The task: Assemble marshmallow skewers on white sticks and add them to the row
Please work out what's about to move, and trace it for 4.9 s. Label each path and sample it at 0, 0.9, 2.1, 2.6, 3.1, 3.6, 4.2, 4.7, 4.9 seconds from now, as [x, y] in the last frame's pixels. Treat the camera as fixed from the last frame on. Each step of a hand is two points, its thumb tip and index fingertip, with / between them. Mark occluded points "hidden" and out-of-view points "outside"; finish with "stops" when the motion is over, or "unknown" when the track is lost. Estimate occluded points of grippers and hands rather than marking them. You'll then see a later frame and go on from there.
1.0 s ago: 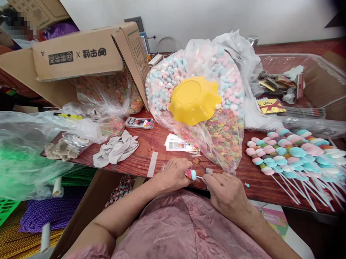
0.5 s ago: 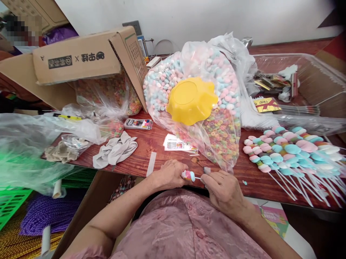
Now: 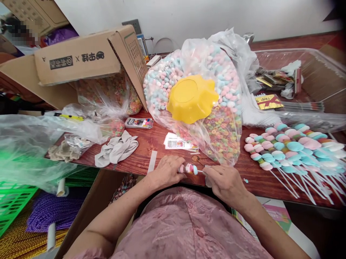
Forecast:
marshmallow skewer on a white stick: [190, 169] [198, 184] [194, 169] [194, 167] [194, 171] [193, 167] [192, 173] stops
clear printed candy wrapper: [185, 169] [190, 186] [188, 167] [187, 167] [190, 170] [188, 166] [190, 172] stops
left hand: [184, 175]/[184, 169] [202, 208]/[197, 198] [189, 172]/[188, 171] [196, 172]/[187, 170] [190, 171]/[187, 168] [184, 165]/[184, 166] [188, 172]/[190, 171] [186, 171]/[185, 168] [186, 175]/[186, 173]
right hand: [211, 173]/[205, 177] [229, 186]/[213, 186] [222, 174]/[207, 179] [222, 170]/[211, 175] [219, 173]/[207, 177] [212, 171]/[205, 174] [211, 175]/[205, 182] [216, 175]/[207, 183] [214, 182]/[207, 191]

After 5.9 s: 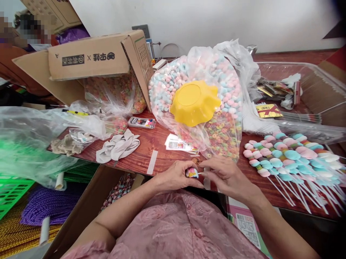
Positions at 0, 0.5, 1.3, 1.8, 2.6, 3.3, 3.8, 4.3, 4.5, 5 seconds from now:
marshmallow skewer on a white stick: [192, 173] [195, 171] [188, 177] [187, 175] [180, 150] [186, 155] [181, 159] [184, 160] [187, 157] [186, 174]
clear printed candy wrapper: [190, 173] [194, 171] [186, 177] [184, 176] [179, 150] [185, 154] [181, 157] [183, 161] [187, 158] [185, 175]
left hand: [204, 187]/[201, 177] [200, 183]/[197, 175] [199, 168]/[199, 172] [190, 163]/[186, 165] [181, 149]/[180, 150] [183, 156]/[182, 158] [183, 157]/[182, 160] [191, 171]/[192, 160] [193, 163]/[193, 166] [196, 164]/[193, 173]
right hand: [204, 171]/[199, 172] [214, 163]/[216, 171] [209, 164]/[209, 171] [204, 160]/[205, 166] [192, 159]/[183, 152] [193, 160]/[190, 162] [190, 162]/[187, 166] [189, 160]/[189, 165] [192, 161]/[195, 163] [199, 159]/[204, 161]

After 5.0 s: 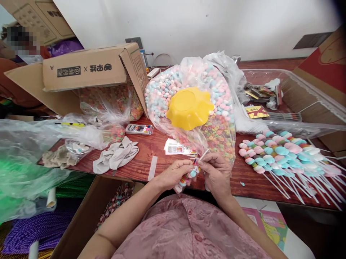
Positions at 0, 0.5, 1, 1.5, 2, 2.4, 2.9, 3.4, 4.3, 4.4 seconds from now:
marshmallow skewer on a white stick: [188, 177] [184, 172] [193, 182] [185, 193] [182, 169] [175, 174] [183, 181] [191, 171] [201, 172] [192, 182]
clear printed candy wrapper: [187, 178] [183, 174] [191, 182] [184, 193] [178, 183] [174, 176] [182, 183] [189, 174] [190, 182] [190, 183]
single gold twist tie: hidden hidden hidden hidden [201, 163] [198, 159] [185, 166] [188, 164] [199, 165] [200, 170]
left hand: [197, 167]/[195, 175] [193, 166]/[189, 173] [200, 185]/[192, 193] [202, 186]/[195, 193] [184, 170]/[183, 179] [186, 166]/[185, 167] [193, 170]/[192, 175] [192, 170]/[191, 178] [205, 174]/[199, 182] [205, 180]/[199, 184]
right hand: [200, 162]/[204, 163] [204, 165]/[199, 161] [200, 179]/[201, 185] [208, 185]/[201, 185] [202, 164]/[201, 167] [203, 163]/[201, 166] [198, 173]/[186, 166] [196, 174]/[195, 163] [202, 174]/[206, 180] [208, 177]/[207, 184]

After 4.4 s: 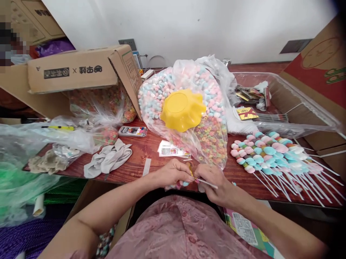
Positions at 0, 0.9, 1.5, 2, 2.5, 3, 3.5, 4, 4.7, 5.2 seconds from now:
marshmallow skewer on a white stick: [183, 184] [173, 193] [181, 161] [173, 157] [161, 181] hidden hidden hidden hidden hidden
clear printed candy wrapper: [181, 185] [171, 192] [181, 161] [173, 157] [159, 182] hidden hidden hidden hidden hidden
large plastic bag of marshmallows and gummy rings: [188, 117] [188, 117] [188, 117] [188, 117] [188, 117] [188, 117] [187, 113] [186, 111] [184, 107] [186, 106]
left hand: [195, 182]/[190, 186] [183, 206]/[185, 202] [183, 191]/[180, 193] [179, 161]/[177, 141] [155, 183]/[163, 184] [170, 164]/[172, 162] [177, 151]/[178, 149] [177, 154]/[178, 149] stops
right hand: [198, 179]/[197, 186] [196, 197]/[188, 200] [184, 156]/[183, 161] [181, 158]/[182, 163] [165, 178]/[169, 182] [178, 181]/[175, 185] [210, 180]/[204, 180] [223, 166]/[224, 158] [210, 143]/[207, 135] [217, 146]/[212, 139]

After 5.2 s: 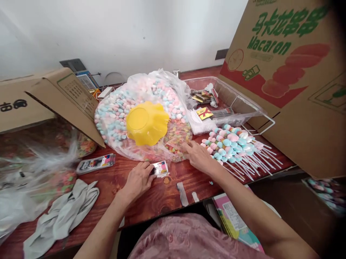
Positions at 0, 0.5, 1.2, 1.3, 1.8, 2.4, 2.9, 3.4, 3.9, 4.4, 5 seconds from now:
yellow and red pack of gold twist ties: [204, 113] [204, 113] [201, 112] [204, 107] [186, 173] [167, 178] [166, 184] [167, 181] [163, 184] [164, 187] [165, 189]
left hand: [153, 175]/[154, 171] [151, 173]/[154, 172] [150, 174]/[156, 169] [151, 174]/[156, 169] [177, 188]/[177, 168] [157, 175]/[162, 169] [158, 183]/[161, 173] [159, 182]/[160, 172] [158, 184]/[159, 164] [155, 177]/[161, 165] [163, 195]/[167, 179]
right hand: [187, 153]/[182, 147] [212, 113]/[210, 112] [201, 107]/[202, 104] [205, 103]/[206, 101] [197, 162]/[199, 161] [174, 182]/[175, 168] [174, 178]/[175, 173] [173, 182]/[173, 174] [172, 198]/[163, 204] [178, 186]/[171, 179] [168, 181]/[167, 181]

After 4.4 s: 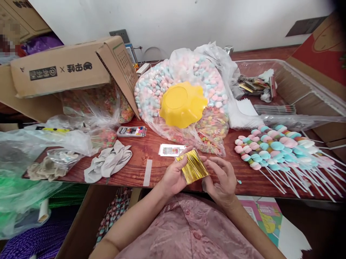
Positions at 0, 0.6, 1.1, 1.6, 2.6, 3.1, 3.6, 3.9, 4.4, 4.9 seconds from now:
yellow and red pack of gold twist ties: [194, 167] [196, 169] [192, 167] [195, 166] [196, 166] [199, 171] [200, 170] [201, 170] [201, 173] [193, 178]
left hand: [189, 155]/[193, 146] [198, 173]/[200, 160] [196, 176]/[196, 165] [193, 177]/[200, 175] [191, 171]/[196, 168] [190, 173]/[195, 173] [192, 172]/[198, 172] [191, 173]/[197, 173] [191, 175]/[196, 175] [185, 183]/[188, 183]
right hand: [208, 171]/[207, 161] [202, 162]/[198, 163] [206, 166]/[204, 155] [194, 167]/[193, 160] [202, 167]/[201, 170] [206, 171]/[202, 173] [214, 172]/[205, 173] [209, 171]/[202, 174] [207, 173]/[207, 182] [206, 182]/[198, 186]

